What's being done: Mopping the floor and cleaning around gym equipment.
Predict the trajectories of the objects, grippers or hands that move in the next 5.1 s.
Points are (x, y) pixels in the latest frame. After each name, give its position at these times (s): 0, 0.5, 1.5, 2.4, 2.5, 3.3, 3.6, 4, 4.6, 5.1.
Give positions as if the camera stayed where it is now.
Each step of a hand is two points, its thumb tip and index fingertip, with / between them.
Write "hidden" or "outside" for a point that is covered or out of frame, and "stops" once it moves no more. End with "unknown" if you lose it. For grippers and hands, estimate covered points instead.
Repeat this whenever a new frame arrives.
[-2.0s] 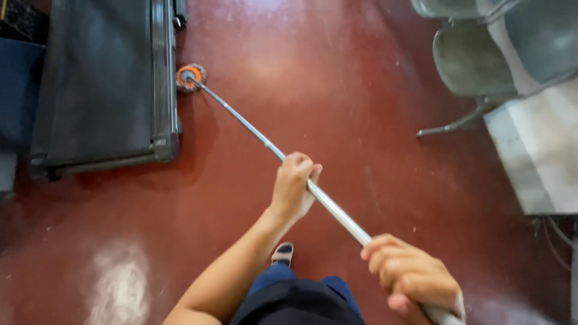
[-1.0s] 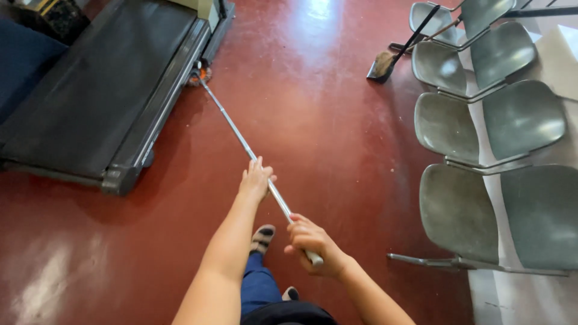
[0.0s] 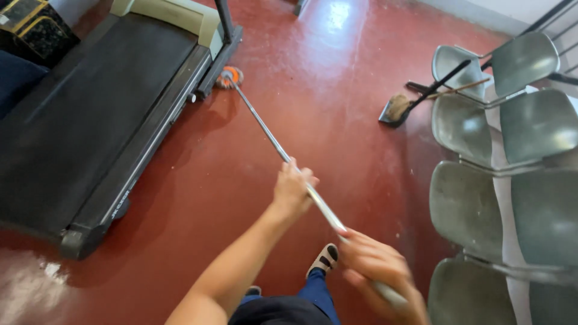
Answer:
spin mop with orange head and metal handle: (280, 151) (353, 127) (413, 53) outside outside outside outside outside outside outside
left hand: (312, 185)/(309, 183) (366, 157)/(366, 156) (428, 91)/(433, 88) (406, 31)/(404, 32) (405, 13)/(403, 14) outside outside outside outside outside
right hand: (345, 276)/(353, 277) (450, 196)/(450, 200) (534, 91)/(530, 104) outside/(500, 3) outside outside outside outside outside outside

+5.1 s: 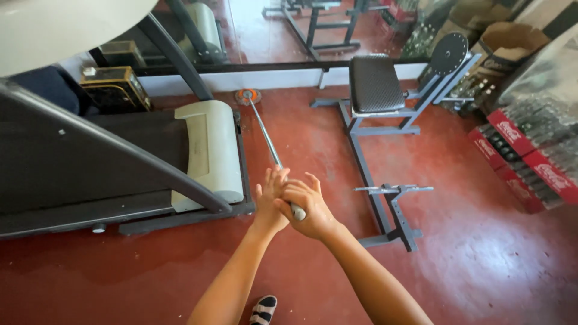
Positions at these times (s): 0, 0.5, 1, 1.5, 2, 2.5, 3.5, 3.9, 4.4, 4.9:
spin mop with orange head and metal handle: (273, 152) (371, 247) (379, 231) (322, 143) (364, 166) (502, 257) (397, 124) (396, 107) (401, 104) (395, 121)
left hand: (288, 204)/(289, 170) (417, 275)/(399, 286) (412, 259)/(392, 278) (345, 174)/(334, 185) (381, 191)/(372, 202) (525, 277)/(509, 296) (419, 155)/(408, 164) (419, 138)/(407, 146) (425, 138)/(410, 141) (419, 153)/(410, 156)
right hand: (276, 204)/(288, 209) outside outside (337, 201)/(347, 207) (386, 227)/(396, 233) outside (429, 173)/(439, 179) (423, 145)/(429, 152) (426, 140)/(426, 142) (428, 152)/(432, 165)

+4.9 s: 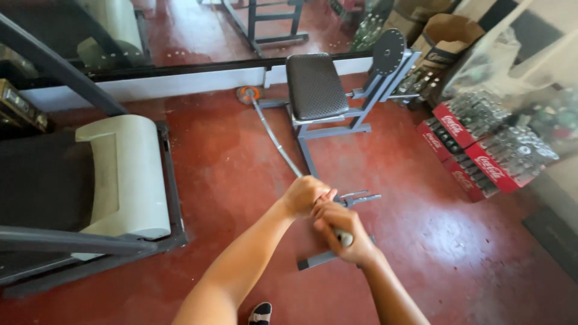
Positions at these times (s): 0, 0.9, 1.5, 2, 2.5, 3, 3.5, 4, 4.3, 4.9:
spin mop with orange head and metal handle: (292, 166) outside (260, 275) (260, 307) outside outside (246, 304) outside outside outside
left hand: (330, 196)/(321, 198) outside (293, 314)/(281, 310) outside outside outside outside/(268, 318) outside outside outside
right hand: (316, 219)/(325, 233) outside outside outside outside outside outside unknown

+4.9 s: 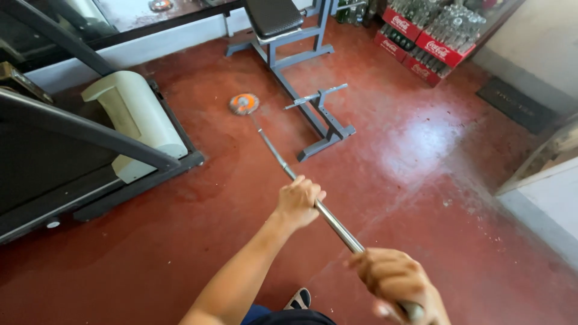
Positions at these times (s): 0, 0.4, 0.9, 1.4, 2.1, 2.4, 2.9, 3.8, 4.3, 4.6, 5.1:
spin mop with orange head and metal handle: (288, 171) (209, 180) (218, 186) (212, 203) (160, 291) (160, 254) outside outside outside outside outside
left hand: (317, 194)/(312, 199) (264, 201)/(261, 205) (243, 222)/(237, 228) (216, 256)/(225, 221) outside/(161, 299) outside/(132, 304) outside outside outside outside outside
right hand: (372, 305)/(384, 305) (253, 315)/(282, 319) outside (205, 270)/(216, 282) outside (138, 317)/outside outside outside outside unknown

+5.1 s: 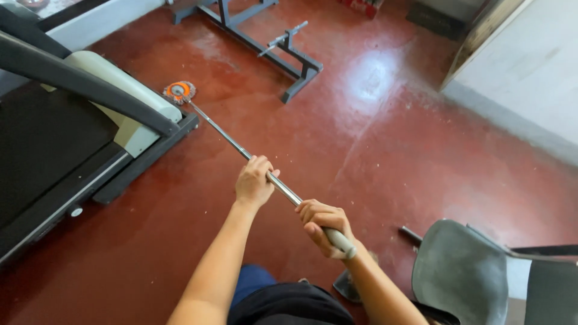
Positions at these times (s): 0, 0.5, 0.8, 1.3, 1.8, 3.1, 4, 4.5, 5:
spin mop with orange head and metal handle: (246, 154) (309, 144) (343, 110) (346, 82) (357, 83) (364, 55) (431, 44) (403, 58) (370, 62)
left hand: (275, 171)/(267, 172) (336, 162)/(324, 167) (360, 140)/(349, 143) (353, 119)/(353, 113) (373, 106)/(369, 104) (377, 69)/(376, 65) (434, 54)/(429, 51) (403, 68)/(401, 65) (351, 115)/(334, 113)
right hand: (307, 228)/(313, 236) (432, 234)/(424, 255) (447, 176)/(440, 184) (422, 100)/(409, 115) (463, 71)/(454, 91) outside/(466, 21) outside/(537, 3) outside/(492, 13) (384, 48)/(384, 65)

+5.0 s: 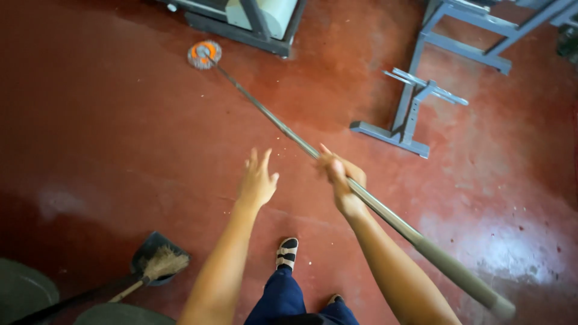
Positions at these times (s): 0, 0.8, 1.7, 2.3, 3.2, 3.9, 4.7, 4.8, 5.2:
spin mop with orange head and metal handle: (300, 142) (383, 256) outside outside outside outside outside outside outside
left hand: (277, 176)/(270, 151) (376, 240)/(361, 212) outside outside outside outside outside outside outside
right hand: (337, 157)/(320, 173) outside outside outside outside outside outside outside outside

